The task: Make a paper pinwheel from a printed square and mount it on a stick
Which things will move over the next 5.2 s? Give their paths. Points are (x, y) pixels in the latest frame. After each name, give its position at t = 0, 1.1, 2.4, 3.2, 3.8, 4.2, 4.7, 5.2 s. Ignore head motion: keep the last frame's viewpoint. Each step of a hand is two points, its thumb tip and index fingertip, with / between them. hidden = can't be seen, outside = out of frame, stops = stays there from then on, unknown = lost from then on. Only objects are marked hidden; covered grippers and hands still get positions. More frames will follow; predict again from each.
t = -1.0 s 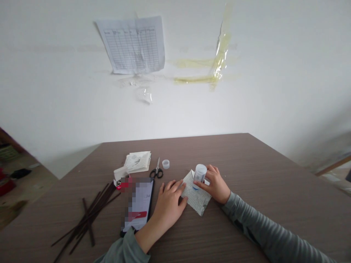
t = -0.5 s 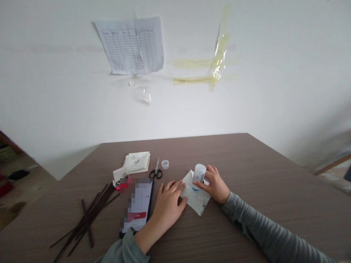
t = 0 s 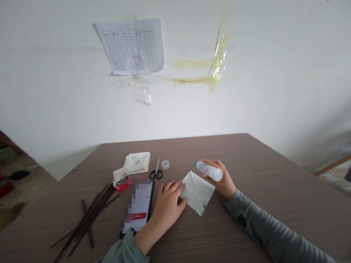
white glue bottle with blue top: (210, 171) (206, 164) (181, 157) (174, 158) stops
printed paper square with diagonal cuts: (196, 193) (196, 193) (184, 193) (182, 193) (184, 189) stops
left hand: (181, 197)/(186, 186) (181, 199)/(187, 188) (168, 199)/(174, 189) (168, 200)/(174, 189) (172, 195)/(180, 190) (177, 199)/(182, 191) stops
right hand: (199, 173)/(198, 163) (205, 168)/(202, 168) (175, 163)/(179, 156) (177, 168)/(177, 160) (192, 194)/(191, 194) (192, 205)/(191, 199) (198, 198)/(189, 195) (193, 197)/(190, 200)

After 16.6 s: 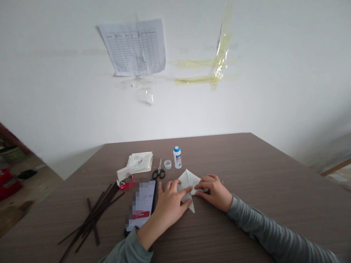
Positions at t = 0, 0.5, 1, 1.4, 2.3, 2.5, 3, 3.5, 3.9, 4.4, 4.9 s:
left hand: (187, 200)/(193, 189) (188, 201)/(193, 189) (187, 202)/(192, 188) (188, 202)/(191, 189) (188, 202)/(190, 188) (188, 202)/(190, 187) (188, 202)/(186, 184) (187, 202)/(190, 187) (188, 202)/(189, 184) (188, 202)/(191, 188) (188, 202)/(191, 188)

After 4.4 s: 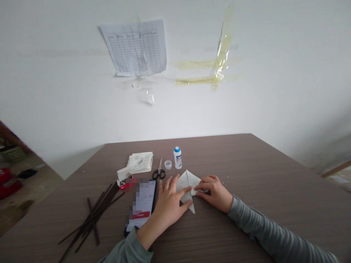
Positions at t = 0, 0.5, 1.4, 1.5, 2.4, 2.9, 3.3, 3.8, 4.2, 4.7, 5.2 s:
left hand: (188, 203)/(191, 188) (188, 203)/(191, 189) (191, 205)/(193, 189) (190, 206)/(193, 189) (190, 205)/(189, 188) (190, 205)/(189, 189) (189, 205)/(190, 186) (191, 206)/(191, 189) (189, 205)/(190, 189) (189, 204)/(185, 185) (186, 203)/(184, 187)
right hand: (195, 193)/(192, 193) (194, 193)/(192, 194) (194, 192)/(192, 193) (194, 192)/(192, 193) (194, 192)/(192, 194) (194, 192)/(192, 194) (194, 192)/(192, 193) (194, 192)/(191, 194) (194, 193)/(191, 193) (194, 192)/(192, 193) (198, 183)/(191, 184)

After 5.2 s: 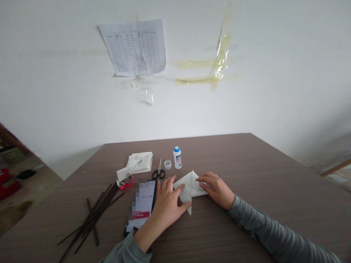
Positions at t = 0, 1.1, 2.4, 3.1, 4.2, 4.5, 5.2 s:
left hand: (185, 202)/(184, 187) (185, 197)/(188, 187) (185, 203)/(189, 192) (186, 203)/(188, 186) (186, 204)/(183, 188) stops
right hand: (198, 183)/(191, 184) (197, 190)/(190, 186) (199, 191)/(190, 189) (199, 191)/(192, 189) (198, 179)/(189, 174) (192, 169)/(180, 164) (186, 166)/(170, 161)

